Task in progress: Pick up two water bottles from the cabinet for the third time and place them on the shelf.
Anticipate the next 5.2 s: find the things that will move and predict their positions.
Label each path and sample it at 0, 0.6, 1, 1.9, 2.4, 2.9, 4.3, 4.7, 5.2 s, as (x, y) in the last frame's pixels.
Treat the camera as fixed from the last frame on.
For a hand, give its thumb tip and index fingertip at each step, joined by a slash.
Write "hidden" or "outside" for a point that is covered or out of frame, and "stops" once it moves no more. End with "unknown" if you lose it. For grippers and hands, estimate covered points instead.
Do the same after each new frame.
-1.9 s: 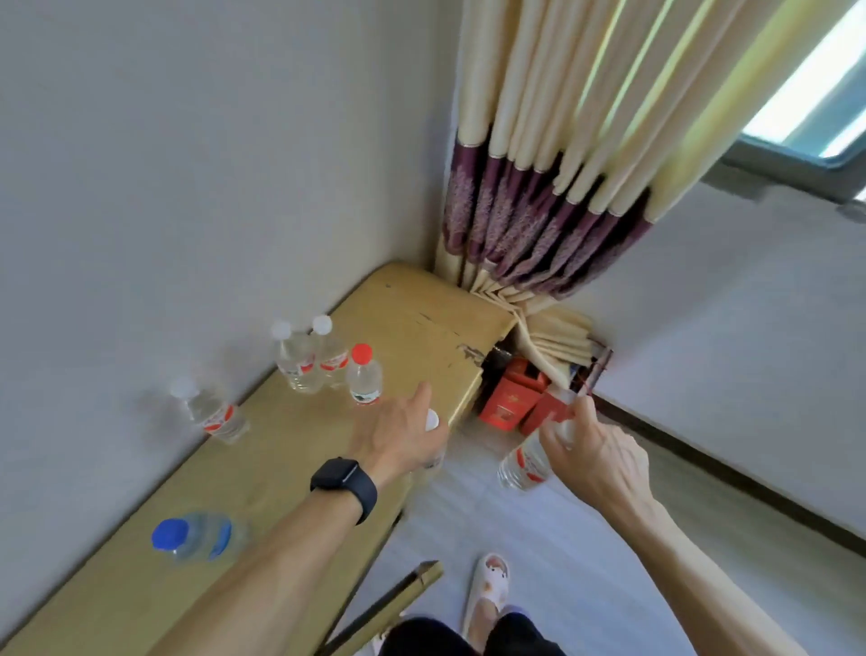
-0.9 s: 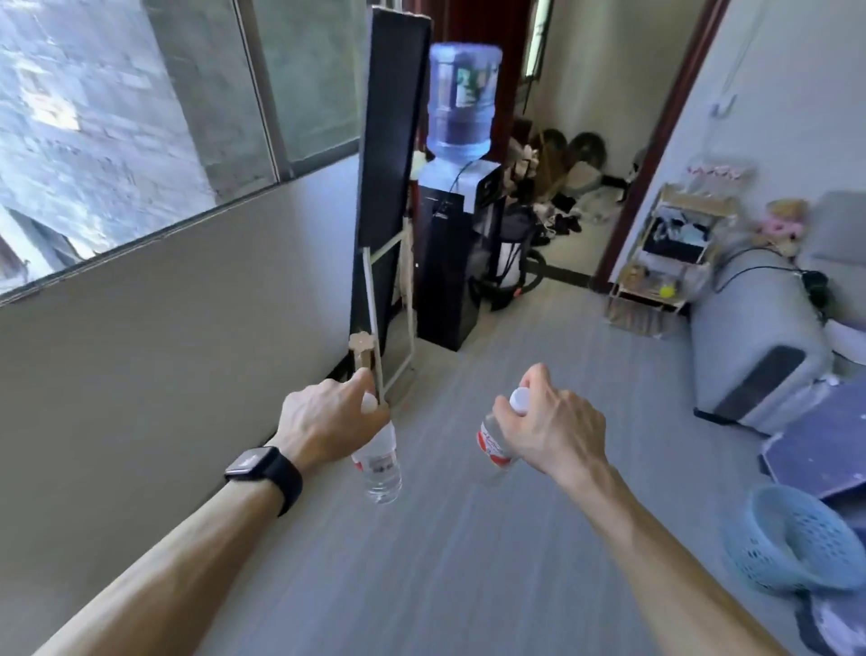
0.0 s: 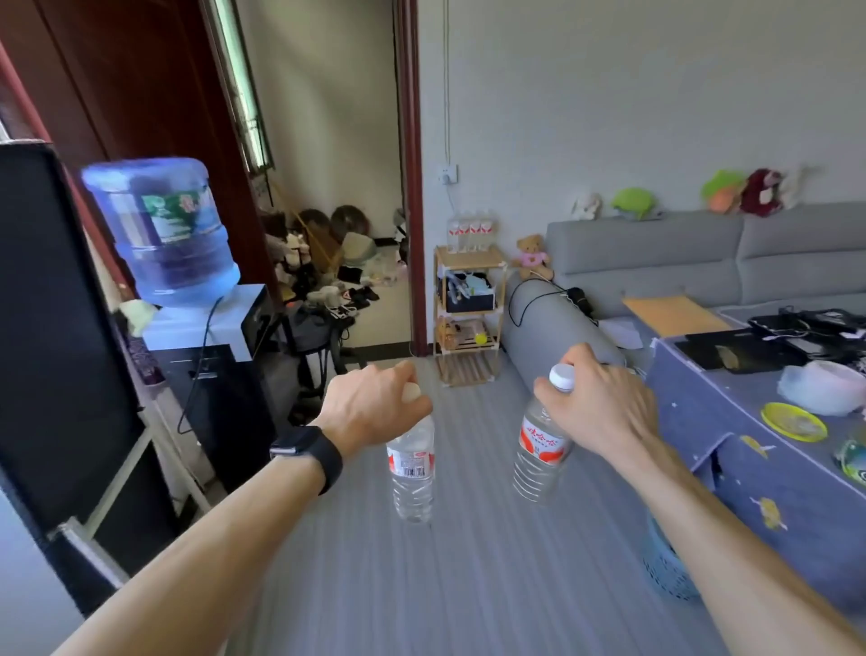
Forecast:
white-capped water bottle with red label: (411, 460) (448, 306) (454, 270) (465, 216) (473, 210) (480, 208) (477, 225) stops
white-capped water bottle with red label: (544, 440) (523, 305) (516, 269) (498, 221) (490, 216) (489, 212) (488, 231) stops
left hand: (424, 392)/(407, 385) (446, 290)/(434, 289) (457, 262)/(449, 262) (463, 217)/(457, 219) (477, 217)/(475, 216) (483, 216)/(482, 216) (479, 238)/(470, 238) stops
right hand: (546, 375)/(575, 369) (520, 282)/(538, 280) (515, 252)/(529, 252) (497, 216)/(506, 216) (491, 212)/(497, 213) (486, 213)/(490, 214) (486, 239)/(487, 239) stops

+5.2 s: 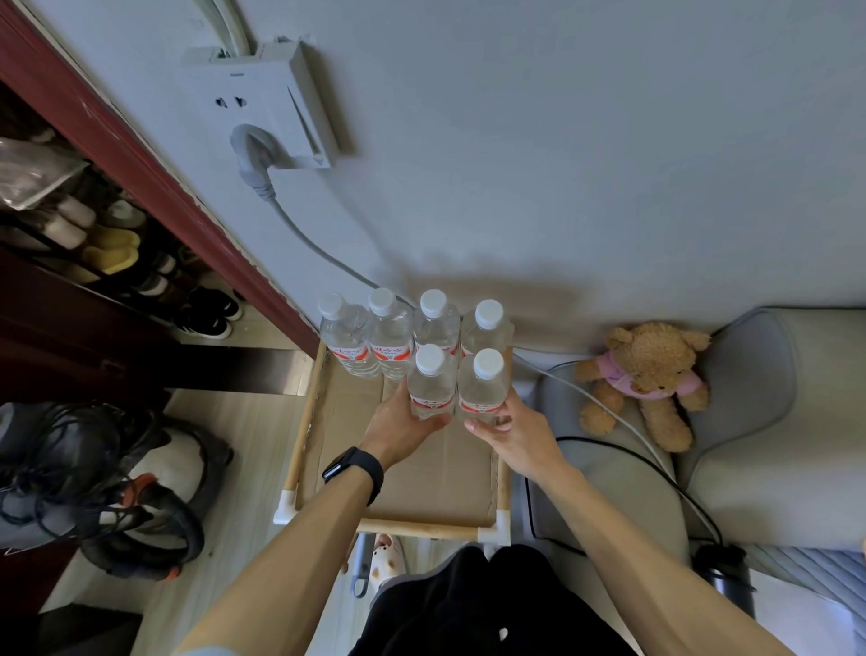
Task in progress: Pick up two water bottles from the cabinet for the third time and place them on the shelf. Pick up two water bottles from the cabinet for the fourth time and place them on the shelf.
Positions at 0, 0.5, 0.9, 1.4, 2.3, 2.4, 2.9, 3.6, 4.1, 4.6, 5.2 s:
left hand: (450, 412)/(427, 377) (452, 412)/(428, 376) (431, 436)/(410, 400) (260, 620)/(236, 583) unknown
right hand: (463, 421)/(484, 382) (468, 421)/(484, 387) (487, 441)/(504, 410) (316, 583)/(317, 568) unknown

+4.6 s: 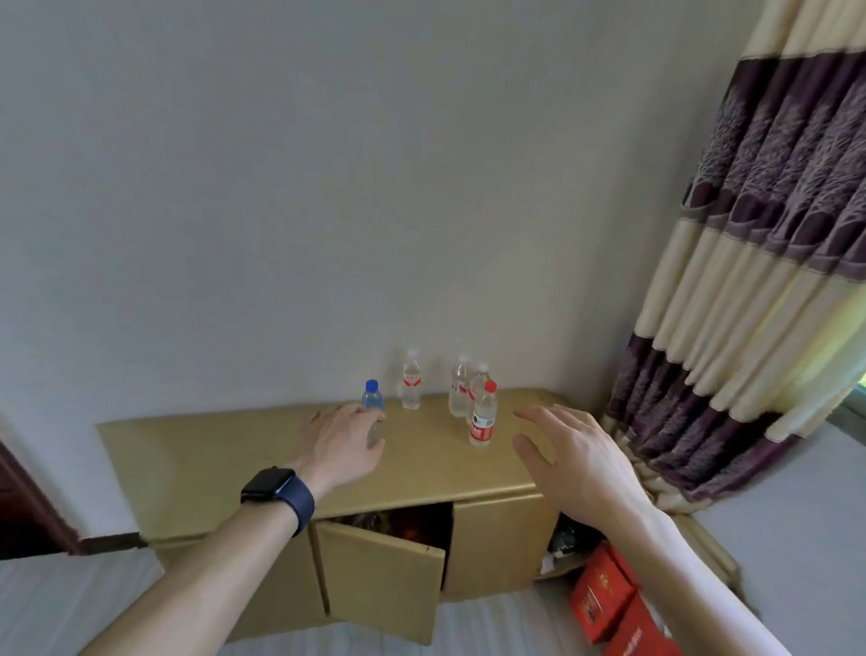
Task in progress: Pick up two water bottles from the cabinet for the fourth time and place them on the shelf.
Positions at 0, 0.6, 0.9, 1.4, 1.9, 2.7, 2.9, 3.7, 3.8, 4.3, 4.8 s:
white-capped water bottle with red label: (411, 381) (411, 381) (411, 381) (419, 385) (418, 388) outside outside hidden hidden hidden hidden
white-capped water bottle with red label: (460, 387) (460, 387) (460, 387) (454, 389) (427, 407) outside hidden hidden hidden hidden hidden
left hand: (385, 433)/(388, 411) (408, 322)/(406, 315) (410, 351)/(411, 341) (422, 352)/(416, 348) (421, 365)/(413, 360) outside outside unknown
right hand: (518, 433)/(514, 407) (486, 320)/(482, 314) (469, 356)/(466, 354) (450, 353)/(458, 355) (426, 378)/(436, 374) outside unknown

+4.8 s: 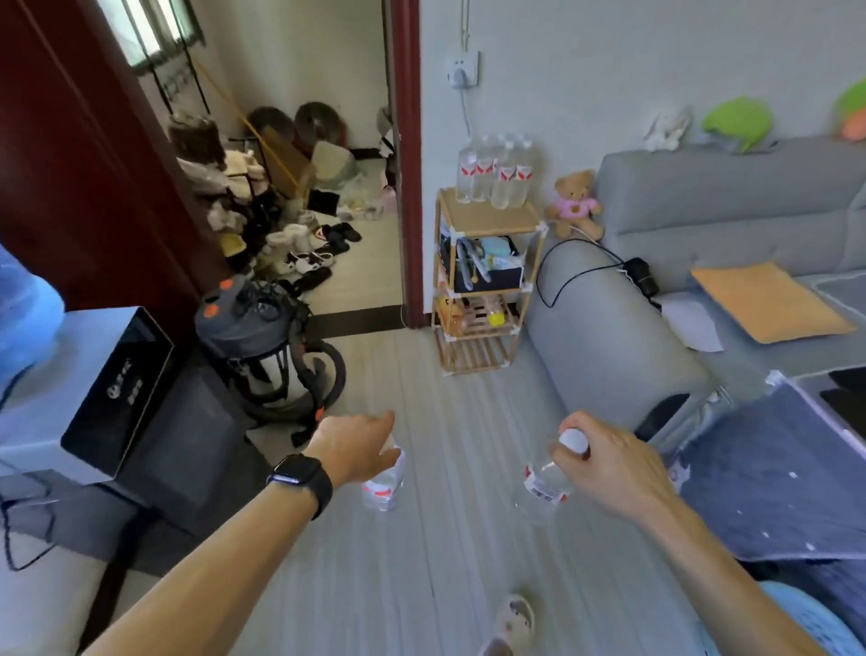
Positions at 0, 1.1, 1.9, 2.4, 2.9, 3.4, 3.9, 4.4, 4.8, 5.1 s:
white-capped water bottle with red label: (383, 477) (456, 196) (473, 164) stops
white-capped water bottle with red label: (548, 480) (503, 183) (487, 161) stops
left hand: (398, 444)/(383, 424) (463, 178)/(465, 178) (474, 146)/(477, 145) (471, 144)/(475, 139) (473, 147)/(473, 143) (472, 147)/(466, 144) (475, 145)/(471, 143) stops
right hand: (560, 445)/(570, 443) (507, 161)/(513, 167) (485, 139)/(486, 142) (490, 141)/(486, 138) (487, 142)/(488, 143) (483, 142)/(490, 146) (486, 142)/(492, 146) (486, 143)/(494, 145) (486, 141)/(491, 147) (488, 138)/(491, 140)

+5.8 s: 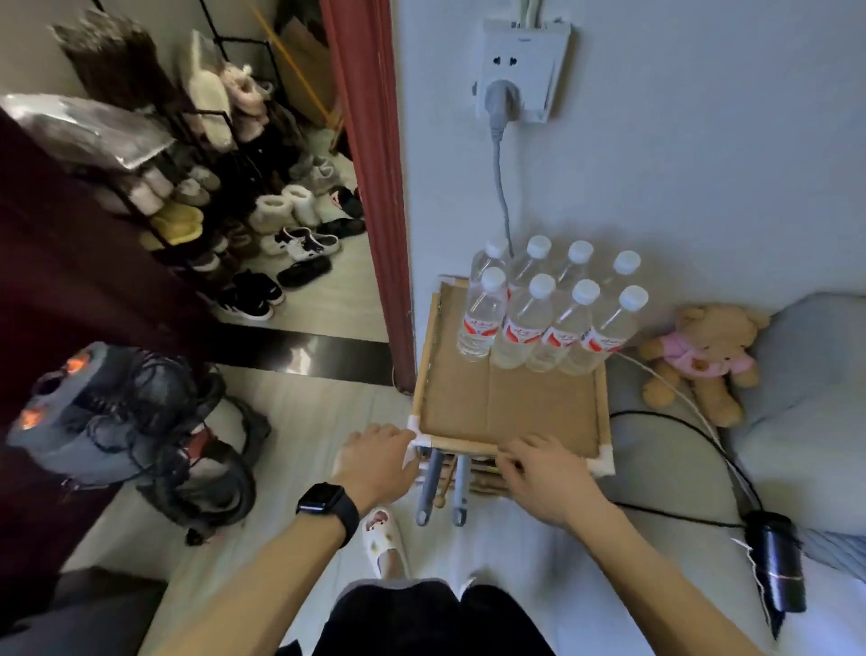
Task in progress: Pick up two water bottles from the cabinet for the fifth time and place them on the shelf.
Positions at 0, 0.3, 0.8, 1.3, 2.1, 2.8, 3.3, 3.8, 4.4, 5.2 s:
left hand: (418, 455)/(412, 434) (328, 592)/(311, 559) unknown
right hand: (502, 455)/(502, 453) (431, 525)/(431, 516) outside unknown

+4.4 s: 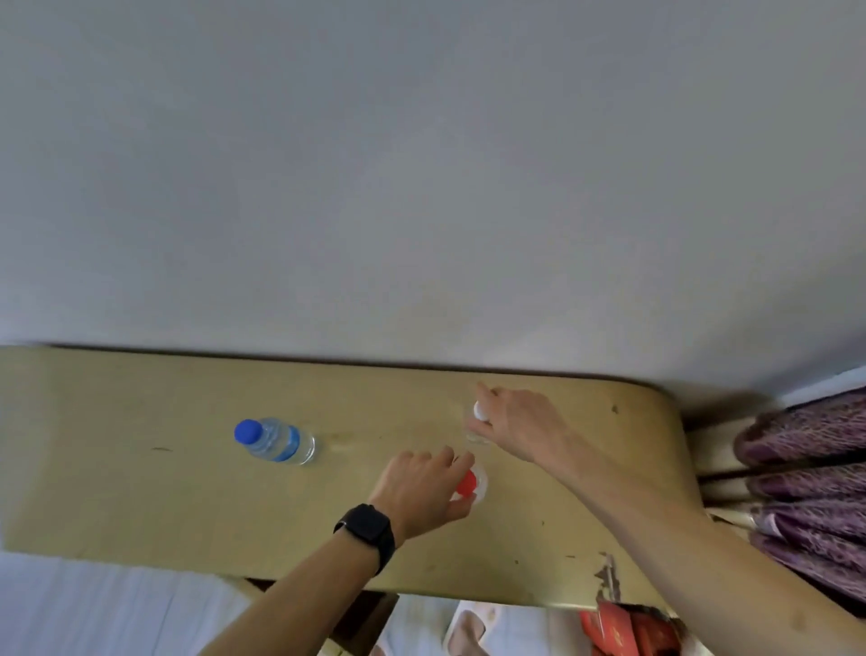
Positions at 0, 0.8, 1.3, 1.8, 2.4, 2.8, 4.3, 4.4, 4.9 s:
red-capped water bottle: (467, 486) (457, 539) outside hidden hidden hidden hidden hidden hidden
white-capped water bottle with red label: (479, 422) outside outside hidden hidden hidden hidden hidden hidden
left hand: (470, 489)/(463, 462) (475, 563)/(477, 528) outside unknown
right hand: (466, 413)/(482, 392) outside unknown

